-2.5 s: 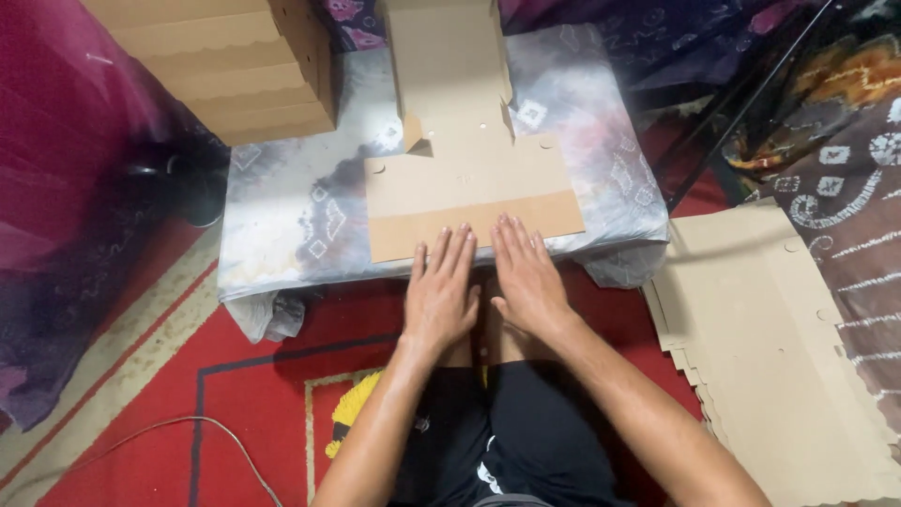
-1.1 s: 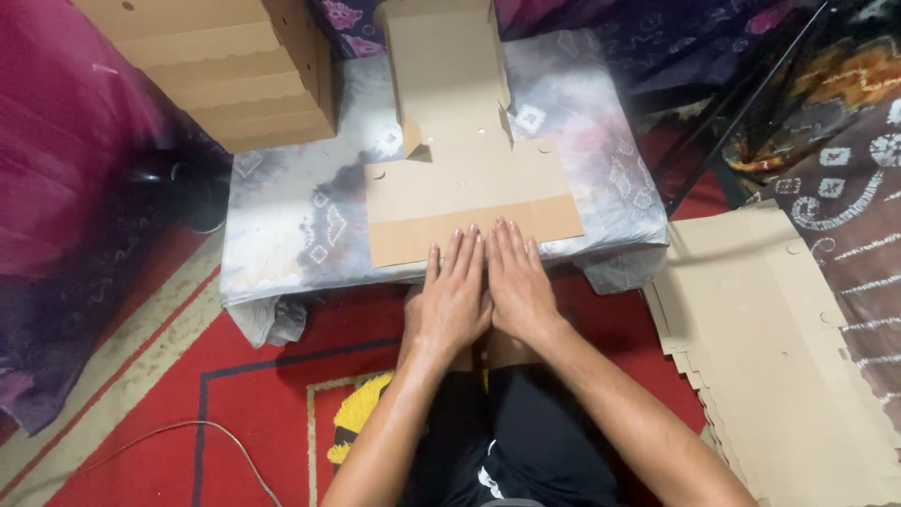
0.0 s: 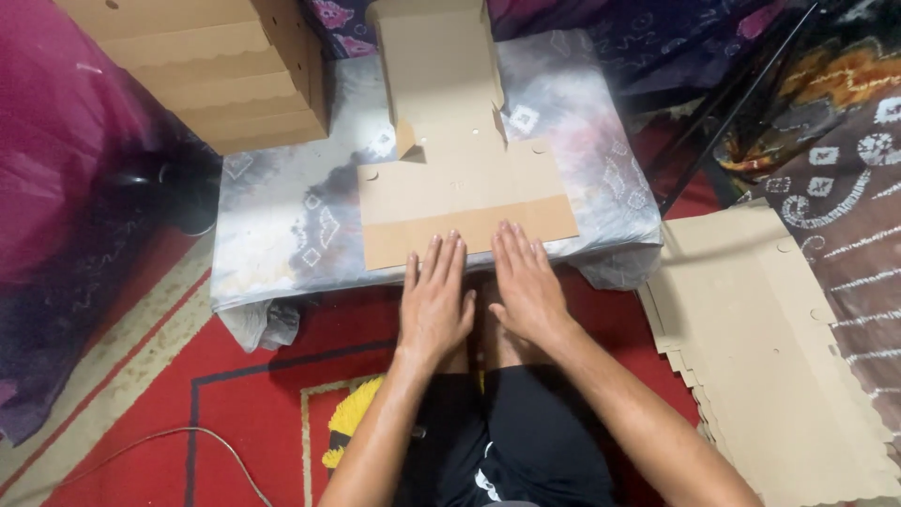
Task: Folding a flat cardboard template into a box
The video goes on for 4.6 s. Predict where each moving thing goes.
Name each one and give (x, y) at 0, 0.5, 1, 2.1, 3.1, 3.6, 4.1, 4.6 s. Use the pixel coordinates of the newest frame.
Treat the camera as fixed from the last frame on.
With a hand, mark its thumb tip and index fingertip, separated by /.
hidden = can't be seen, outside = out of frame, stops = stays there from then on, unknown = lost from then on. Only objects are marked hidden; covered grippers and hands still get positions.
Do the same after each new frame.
left hand: (472, 298)/(462, 242) (486, 297)/(477, 238) (492, 297)/(483, 240) (445, 295)/(415, 238) (432, 291)/(411, 238) (450, 289)/(432, 237) (479, 299)/(471, 242) (473, 295)/(460, 238)
right hand: (495, 311)/(494, 237) (492, 306)/(487, 236) (496, 300)/(489, 236) (516, 295)/(533, 223) (528, 293)/(538, 221) (524, 295)/(529, 223) (494, 310)/(485, 236) (501, 302)/(499, 227)

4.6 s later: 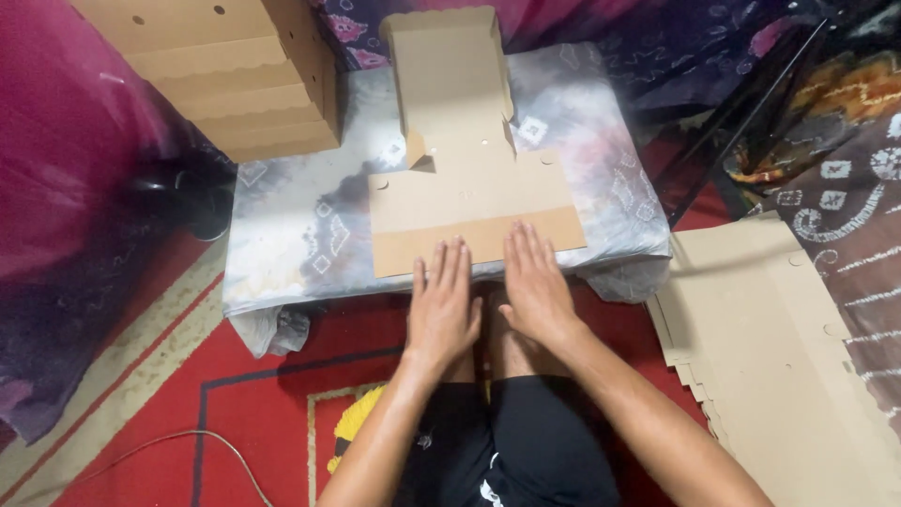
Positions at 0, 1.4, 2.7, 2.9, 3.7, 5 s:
left hand: (479, 305)/(467, 248) (465, 302)/(450, 246) (466, 300)/(447, 244) (488, 307)/(480, 248) (434, 303)/(411, 246) (447, 295)/(427, 248)
right hand: (507, 313)/(506, 238) (502, 312)/(510, 239) (507, 310)/(509, 237) (505, 314)/(493, 244) (547, 299)/(552, 230) (541, 297)/(545, 228)

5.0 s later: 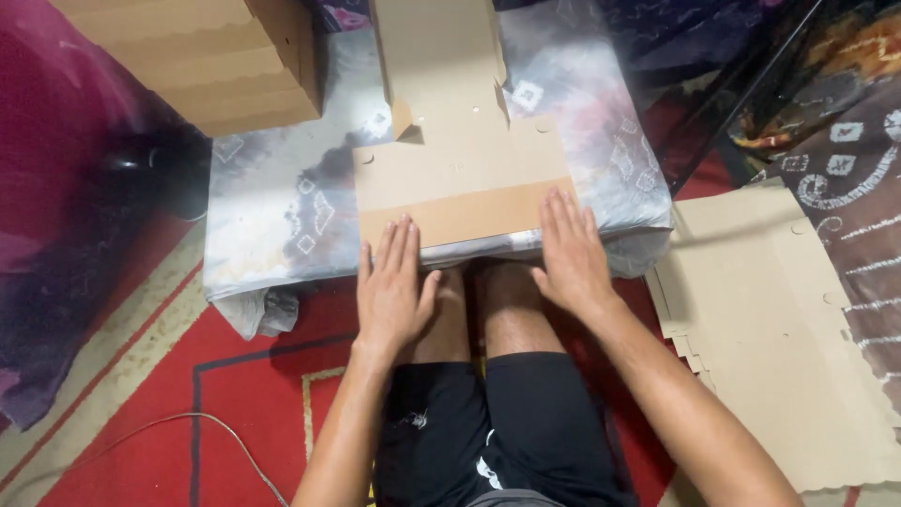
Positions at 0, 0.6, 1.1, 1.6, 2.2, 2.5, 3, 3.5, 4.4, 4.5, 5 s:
left hand: (438, 276)/(416, 226) (481, 253)/(468, 208) (444, 248)/(421, 210) (469, 268)/(455, 219) (479, 283)/(467, 224) (449, 276)/(423, 219) (467, 226)/(442, 189) (449, 228)/(437, 187) (441, 223)/(429, 187) stops
right hand: (536, 274)/(541, 203) (491, 279)/(473, 205) (506, 276)/(500, 199) (490, 286)/(477, 211) (495, 285)/(477, 215) (522, 283)/(524, 202) (468, 222)/(488, 177) (470, 208)/(496, 164) (463, 295)/(449, 219) (476, 287)/(478, 212) (473, 295)/(461, 218)

